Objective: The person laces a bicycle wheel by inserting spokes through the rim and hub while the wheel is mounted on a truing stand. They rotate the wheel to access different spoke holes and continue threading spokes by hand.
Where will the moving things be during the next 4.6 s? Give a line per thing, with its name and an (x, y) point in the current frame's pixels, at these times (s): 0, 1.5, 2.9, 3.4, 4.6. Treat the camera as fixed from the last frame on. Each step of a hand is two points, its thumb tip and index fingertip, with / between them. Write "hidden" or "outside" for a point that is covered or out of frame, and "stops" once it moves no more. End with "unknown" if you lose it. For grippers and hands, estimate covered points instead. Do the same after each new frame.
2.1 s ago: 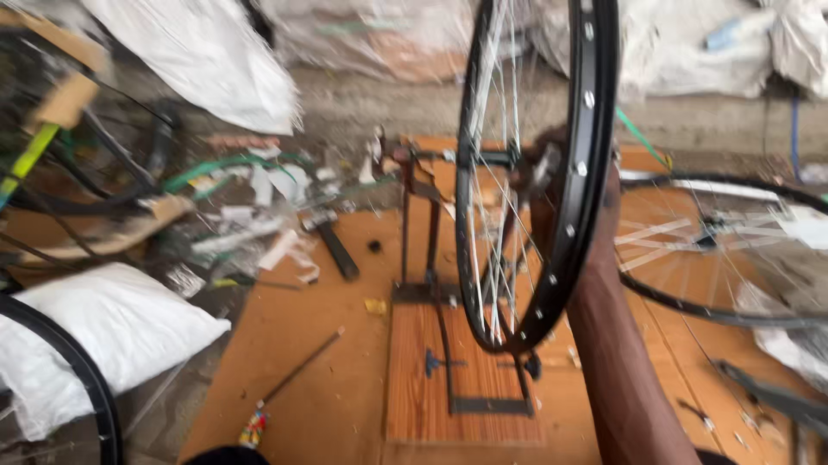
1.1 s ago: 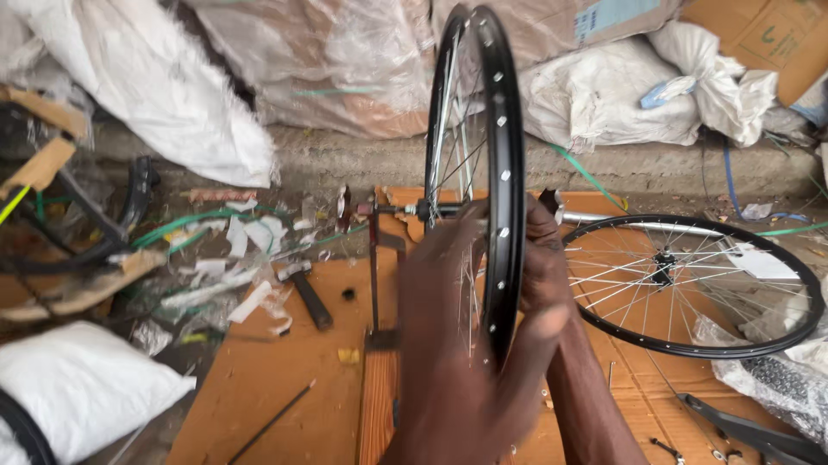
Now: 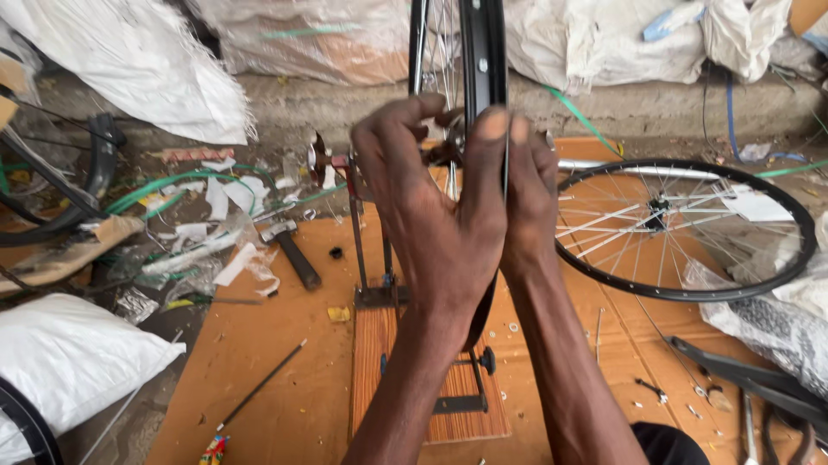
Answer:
left hand: (476, 124)/(451, 132) (433, 119)/(441, 132) (505, 54)/(492, 61) (473, 56)/(494, 67) (437, 142)/(439, 142)
right hand: (504, 133)/(472, 148) (501, 130)/(470, 138) (491, 125)/(486, 81) (513, 82)/(473, 93) (587, 152)/(586, 164)

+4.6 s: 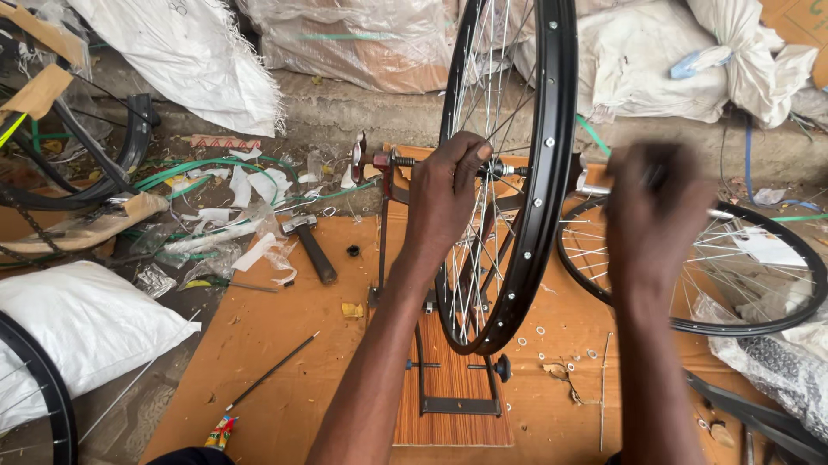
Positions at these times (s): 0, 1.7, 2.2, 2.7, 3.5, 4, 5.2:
thin silver spoke: hidden hidden (517, 193) (523, 222) (529, 178) hidden (533, 98)
left hand: (483, 148)/(484, 148) (474, 179)/(476, 167) (509, 204)/(510, 191) (520, 225)/(515, 205) (547, 153)/(530, 151) (555, 296)/(539, 274) (552, 239)/(540, 201)
right hand: (626, 172)/(623, 184) outside unknown

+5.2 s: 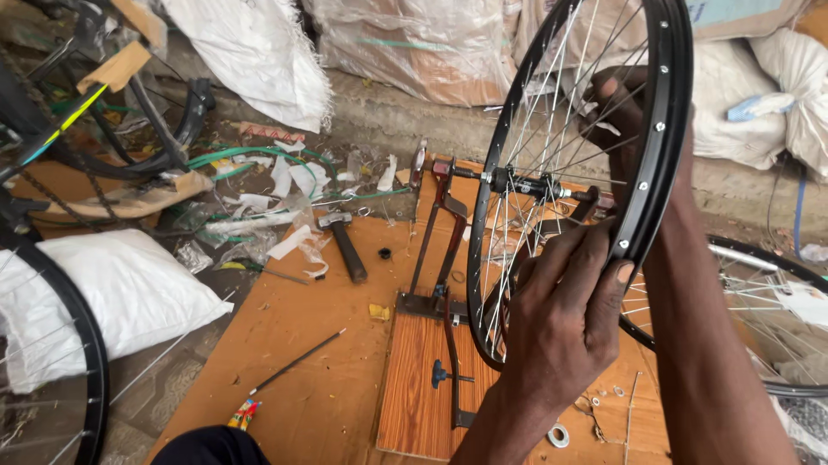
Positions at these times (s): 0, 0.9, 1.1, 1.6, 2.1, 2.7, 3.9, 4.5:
thin silver spoke: (602, 127) (573, 139) (570, 148) (570, 143) (588, 98) (589, 99) (588, 110) (581, 119)
left hand: (619, 267)/(609, 228) (618, 261)/(609, 231) (617, 264)/(608, 229) (621, 249)/(615, 215) (567, 90)/(572, 79) (601, 76)/(576, 122) (605, 81)/(580, 130) (566, 121)/(577, 116)
right hand: (605, 86)/(605, 85) (591, 119)/(584, 124) (588, 118)/(580, 125) (593, 122)/(580, 129) (573, 116)/(563, 114) (576, 129)/(573, 125) (574, 129)/(584, 128) (572, 114)/(574, 113)

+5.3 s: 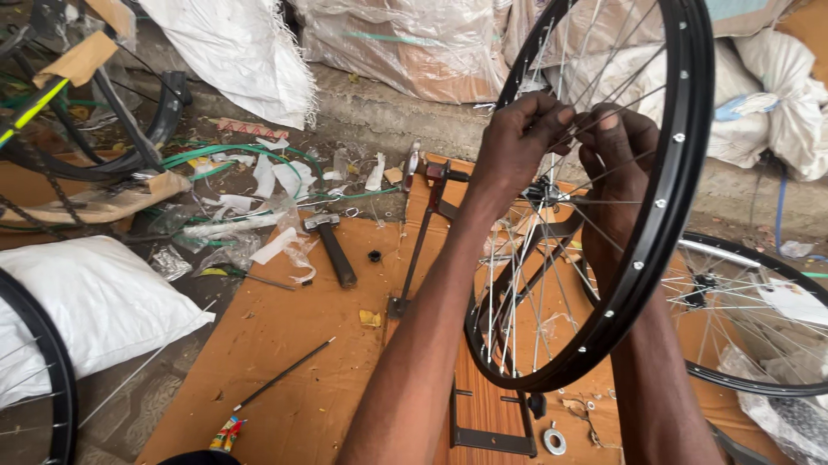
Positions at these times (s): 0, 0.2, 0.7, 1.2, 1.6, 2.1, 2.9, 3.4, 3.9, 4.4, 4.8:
black-rimmed spoked bicycle wheel: (549, 192) (551, 190) (558, 187) (565, 183) (556, 188) (557, 187) (561, 195) (552, 189) (547, 189) (545, 187) (533, 189)
thin silver spoke: (585, 124) (585, 130) (590, 134) (587, 133) (585, 132) (583, 131) (604, 172) (559, 226) (606, 265) (595, 248) (583, 272)
left hand: (570, 113)/(573, 123) (574, 113)/(573, 125) (571, 106)/(560, 119) (559, 101)/(556, 102) (548, 102)/(557, 126) (564, 104)/(566, 118) (522, 162)/(516, 164) (513, 237)/(504, 224) (528, 210)/(513, 214) (523, 213)/(511, 220) (517, 213)/(502, 216)
right hand: (608, 117)/(602, 119) (618, 119)/(606, 134) (631, 104)/(590, 136) (642, 117)/(603, 138) (636, 128)/(596, 150) (639, 151)/(600, 157) (624, 114)/(635, 117) (636, 163)/(656, 169) (592, 265)/(594, 254) (605, 254)/(603, 256) (589, 269)/(585, 265)

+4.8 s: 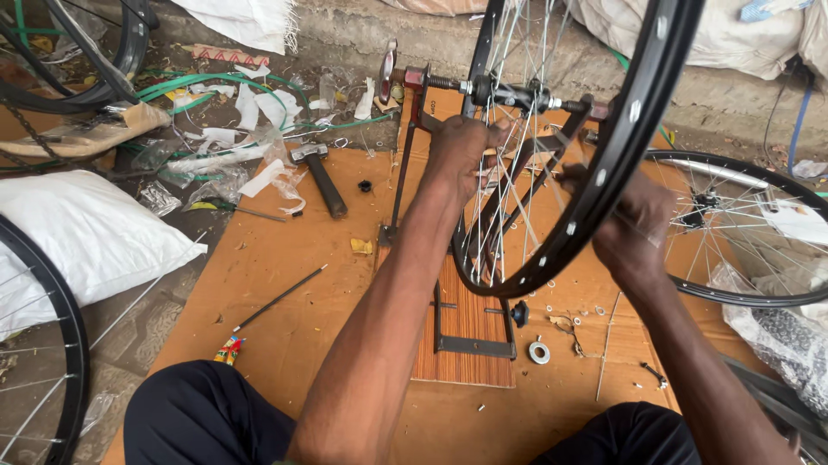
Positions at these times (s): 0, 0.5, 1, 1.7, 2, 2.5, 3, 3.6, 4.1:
thin silver spoke: (576, 183) (576, 151) (579, 158) (575, 146) (574, 138) (564, 150) (566, 138) (581, 102) (563, 129)
left hand: (508, 126)/(493, 131) (511, 122)/(496, 133) (510, 120)/(499, 123) (506, 120)/(496, 132) (505, 120)/(492, 129) (504, 117)/(494, 130) (502, 114)/(494, 124) (502, 110)/(491, 125) (509, 104)/(493, 124)
right hand: (581, 178)/(577, 174) (604, 159)/(600, 146) (610, 193)/(601, 199) (598, 191)/(591, 191) (655, 139)/(637, 127) (614, 167)/(607, 169) (625, 160)/(606, 136) (647, 93)/(633, 97) (644, 129)/(625, 123)

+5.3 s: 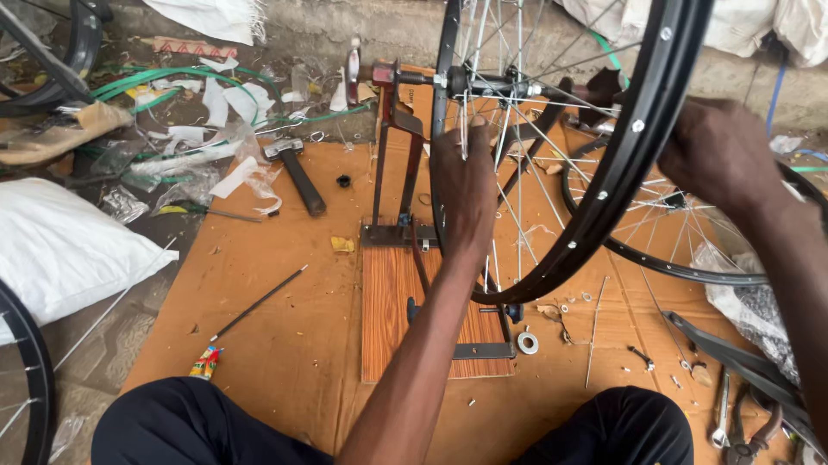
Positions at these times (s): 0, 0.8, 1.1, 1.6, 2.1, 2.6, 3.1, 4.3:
black-rimmed spoked bicycle wheel: (511, 88) (523, 87) (523, 89) (527, 78) (522, 81) (522, 85) (517, 84) (526, 82)
thin silver spoke: (550, 106) (542, 105) (539, 105) (532, 100) (525, 96) (509, 91) (529, 113) (541, 100)
left hand: (477, 120)/(456, 129) (483, 122)/(485, 149) (488, 118)/(491, 148) (490, 116)/(488, 147) (484, 117)/(487, 130) (487, 117)/(489, 134) (486, 117)/(485, 144) (488, 115)/(441, 89)
right hand: (652, 128)/(665, 142) (640, 111)/(646, 117) (633, 118)/(619, 119) (594, 97)/(594, 102) (564, 118)/(574, 119) (611, 103)/(622, 113) (613, 99)/(611, 119) (610, 107)/(603, 99)

